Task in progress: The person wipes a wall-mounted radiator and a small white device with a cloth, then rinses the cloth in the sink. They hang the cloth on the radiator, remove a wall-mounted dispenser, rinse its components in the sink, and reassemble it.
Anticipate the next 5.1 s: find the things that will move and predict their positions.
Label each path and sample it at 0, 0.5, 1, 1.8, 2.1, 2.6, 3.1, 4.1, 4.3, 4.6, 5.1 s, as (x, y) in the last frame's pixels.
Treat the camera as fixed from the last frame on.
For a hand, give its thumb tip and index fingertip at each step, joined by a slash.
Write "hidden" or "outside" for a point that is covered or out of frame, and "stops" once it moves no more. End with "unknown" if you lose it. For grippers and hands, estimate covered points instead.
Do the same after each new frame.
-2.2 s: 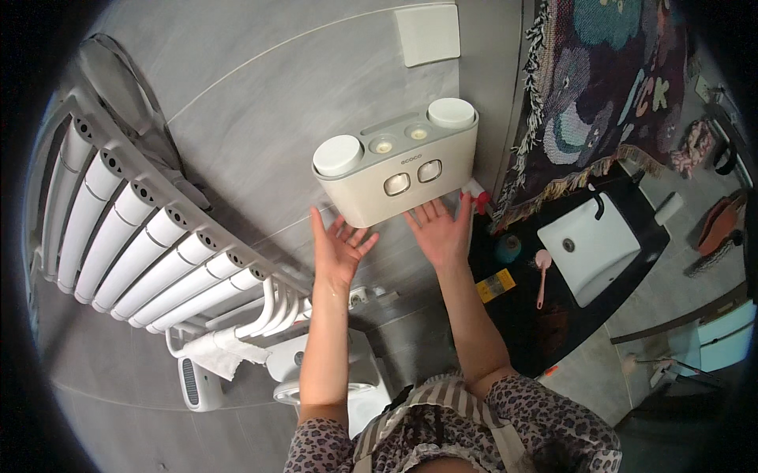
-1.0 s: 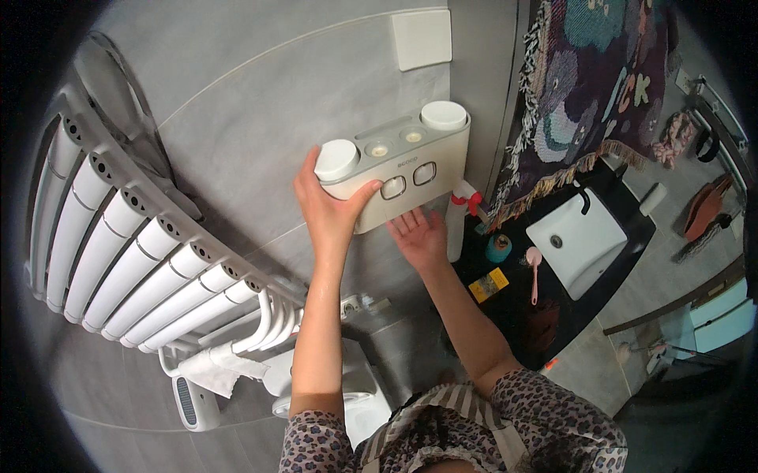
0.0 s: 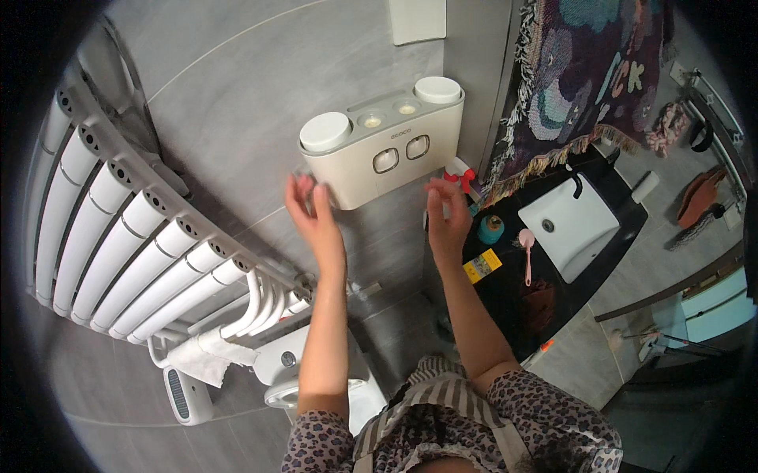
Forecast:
cream dispenser housing: (391, 160) (375, 176) (374, 173) (386, 163) (390, 172) (382, 168) (391, 158) (378, 125) (385, 127) (384, 135) (376, 172)
gray dispenser top insert: (386, 111) (376, 126) (379, 124) (386, 115) (391, 123) (379, 117) (385, 113) (365, 79) (374, 83) (374, 93) (363, 121)
white cup: (324, 130) (324, 148) (324, 144) (335, 125) (343, 134) (329, 130) (327, 132) (285, 101) (295, 106) (303, 117) (282, 160)
white cup: (438, 90) (439, 97) (443, 95) (452, 83) (459, 92) (450, 88) (438, 96) (437, 53) (438, 61) (436, 72) (435, 82)
left hand: (327, 187)/(297, 177) (308, 193)/(354, 176) (315, 183)/(356, 167) (326, 187)/(357, 165) (328, 191)/(352, 172) (326, 182)/(358, 161) (342, 170)/(295, 140) (345, 173)/(318, 152) (360, 171)/(276, 160) (358, 172)/(292, 150) (340, 207)/(277, 183)
right hand: (431, 191)/(432, 180) (390, 116)/(401, 123) (401, 107)/(414, 126) (429, 137)/(386, 101) (434, 139)/(389, 104) (425, 139)/(385, 102) (471, 196)/(464, 172) (424, 137)/(429, 111) (432, 134)/(461, 105) (441, 134)/(466, 103) (444, 161)/(469, 120)

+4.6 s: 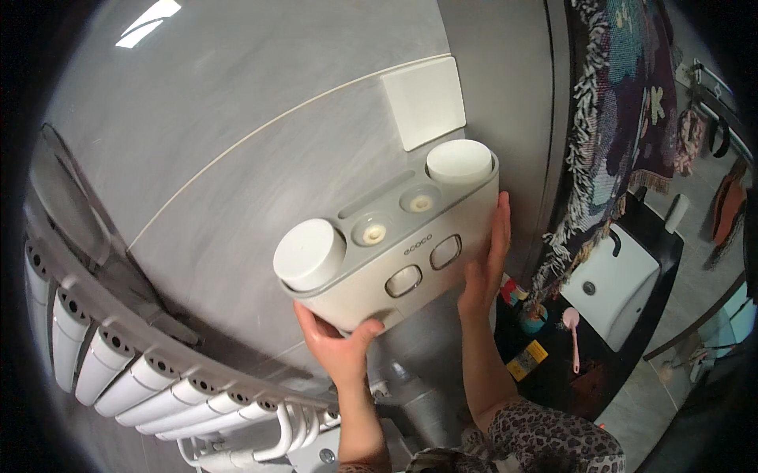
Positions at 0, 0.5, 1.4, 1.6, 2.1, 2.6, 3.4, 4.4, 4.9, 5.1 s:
cream dispenser housing: (409, 266) (403, 320) (577, 455) (643, 443) (691, 413) (704, 354) (676, 263) (636, 240) (636, 228) (637, 228)
gray dispenser top insert: (390, 213) (380, 261) (588, 446) (654, 435) (700, 405) (710, 347) (676, 254) hidden hidden (653, 231)
white cup: (308, 253) (290, 312) outside (610, 468) (676, 431) (694, 373) (671, 272) hidden hidden hidden
white cup: (458, 162) (461, 184) (641, 401) (689, 398) (720, 378) (724, 327) (685, 233) (663, 250) (654, 257) (659, 255)
gray cup: hidden hidden hidden hidden hidden hidden hidden (625, 211) (626, 192) (622, 192)
left hand: (382, 318)/(304, 282) (366, 361)/(293, 323) outside/(492, 460) outside/(581, 450) (657, 445)/(651, 415) (680, 376)/(676, 346) (666, 291)/(643, 274) (650, 192)/(633, 205) (648, 220)/(627, 200) (649, 216)/(631, 203)
right hand: (476, 256)/(501, 204) (483, 299)/(509, 235) (632, 447)/(658, 397) (681, 437)/(698, 395) unknown

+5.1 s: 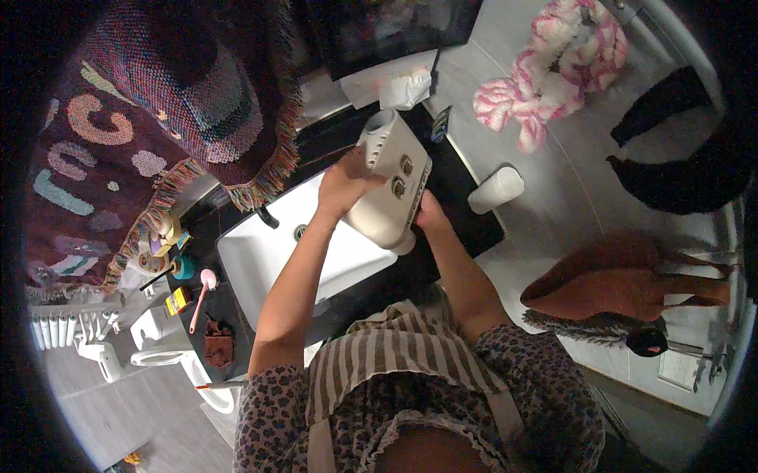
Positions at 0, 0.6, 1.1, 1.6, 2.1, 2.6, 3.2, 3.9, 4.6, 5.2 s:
cream dispenser housing: (388, 183) (355, 207) (346, 224) (323, 249) (303, 270) (288, 305) (249, 312) (251, 285) (292, 275) (330, 252)
gray dispenser top insert: (420, 199) (408, 195) (407, 201) (399, 202) (355, 225) (317, 266) (305, 244) (259, 287) stops
white cup: hidden (413, 156) (406, 161) (392, 164) (337, 189) (293, 219) (239, 262) stops
white cup: (404, 242) (438, 226) (453, 219) (449, 215) (408, 225) (338, 263) (272, 267) stops
gray cup: (378, 121) hidden hidden hidden hidden hidden hidden (183, 283) (212, 292) (182, 306)
small orange and cream sticks: hidden (423, 178) (443, 147) (450, 160) stops
left hand: (376, 182)/(360, 148) (335, 215)/(342, 202) (319, 241)/(332, 232) (294, 266)/(316, 255) (274, 285)/(291, 272) (252, 317)/(263, 300) (232, 341)/(241, 324) (251, 300)/(229, 289) (245, 292)/(230, 282) (251, 263)/(246, 257)
right hand: (409, 180)/(396, 177) (424, 173)/(423, 171) (436, 153)/(443, 145) (407, 208)/(421, 204) (365, 228)/(377, 218) (321, 254)/(324, 253) (332, 219)/(336, 218) (322, 230)/(319, 224) (292, 242)/(295, 249) (332, 230)/(326, 240)

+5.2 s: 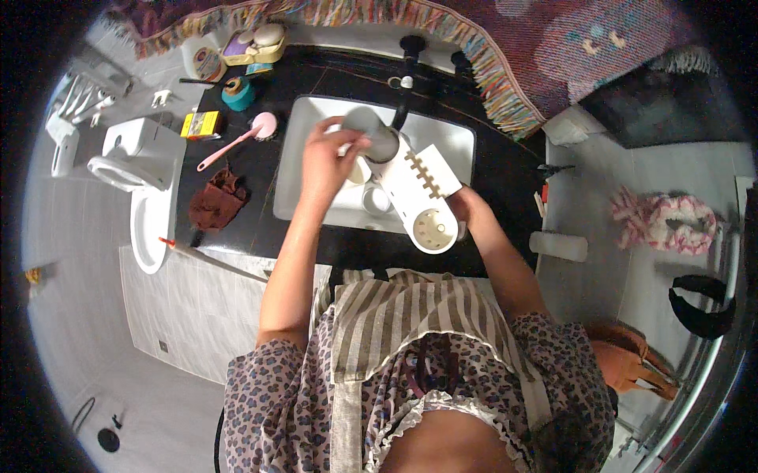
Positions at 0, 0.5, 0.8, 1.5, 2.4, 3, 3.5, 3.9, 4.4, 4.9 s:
cream dispenser housing: (415, 192) (449, 213) (442, 204) (402, 189) (351, 179) (338, 132) (349, 148) (348, 136) (376, 165) (368, 170)
gray dispenser top insert: (374, 195) (374, 195) (374, 195) hidden hidden (382, 149) (384, 202) (391, 192) stops
gray cup: (370, 134) (384, 191) (397, 196) hidden hidden (431, 159) stops
black faucet handle: (462, 61) hidden hidden hidden hidden hidden hidden hidden hidden (471, 77)
left hand: (360, 146)/(359, 136) (370, 179)/(365, 177) (387, 187)/(382, 184) (406, 171)/(393, 164) (362, 169)/(347, 151) (329, 144)/(340, 103) (344, 160)/(336, 126) (351, 151)/(346, 119) (374, 179)/(368, 149) (382, 181)/(365, 150)
right hand: (435, 176)/(417, 178) (479, 185)/(462, 183) (482, 195)/(466, 192) (427, 182)/(411, 182) (424, 118)/(425, 115) (362, 183)/(363, 166) (397, 201)/(410, 201) (396, 153)/(399, 149) (448, 124)/(448, 127) (481, 76)/(461, 90)

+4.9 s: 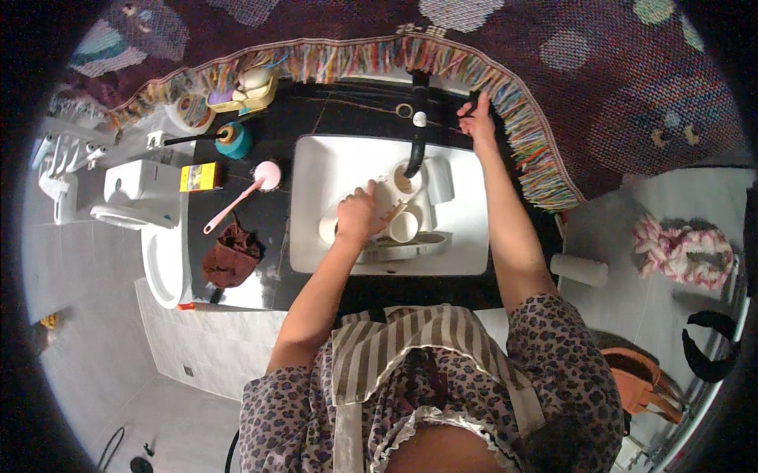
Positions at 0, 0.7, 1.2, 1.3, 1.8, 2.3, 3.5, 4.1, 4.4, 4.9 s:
cream dispenser housing: (374, 206) (377, 203) (377, 205) (378, 203) (356, 206) (353, 214) (364, 220) (370, 217) (365, 222) (370, 216)
left hand: (389, 215)/(370, 185) (388, 214)/(368, 184) (391, 214)/(373, 182) (392, 213)/(373, 182) (371, 199)/(371, 170) (382, 212)/(373, 172) (379, 202)/(377, 176) (392, 208)/(371, 178) (379, 216)/(372, 189) (377, 216)/(364, 189)
right hand: (484, 95)/(464, 109) (465, 130)/(462, 127) (414, 192)/(410, 184) (413, 181)/(408, 177) (393, 198)/(394, 196) (406, 199)/(397, 195) (400, 184)/(406, 185) (405, 178)/(402, 175) (391, 190)/(392, 181) (407, 175)/(403, 172)

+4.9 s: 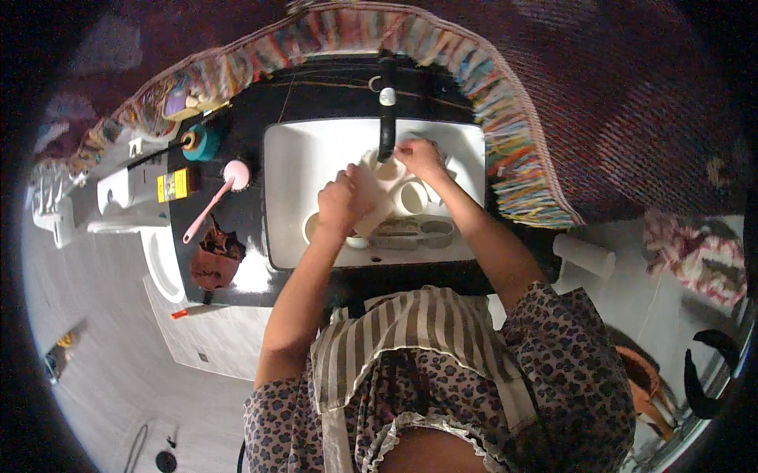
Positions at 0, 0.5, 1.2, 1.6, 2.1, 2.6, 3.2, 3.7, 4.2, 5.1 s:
cream dispenser housing: (358, 199) (361, 205) (362, 192) (363, 192) (365, 192) (377, 190) (367, 192) (366, 191) (369, 190) (373, 196)
left hand: (364, 199)/(349, 172) (388, 197)/(367, 177) (386, 186)/(363, 173) (379, 185)/(359, 172) (372, 179)/(361, 168) (374, 172)/(368, 163) (377, 187)/(364, 166) (378, 192)/(363, 165) (379, 186)/(365, 169) (387, 188)/(368, 168)
right hand: (396, 152)/(393, 148) (388, 148)/(388, 154) (386, 186)/(385, 177) (390, 177)/(378, 170) (409, 157)/(389, 154) (411, 147)/(411, 134) (400, 152)/(406, 148) (397, 163)/(401, 162) (406, 171)/(395, 164) (378, 147)/(376, 149)

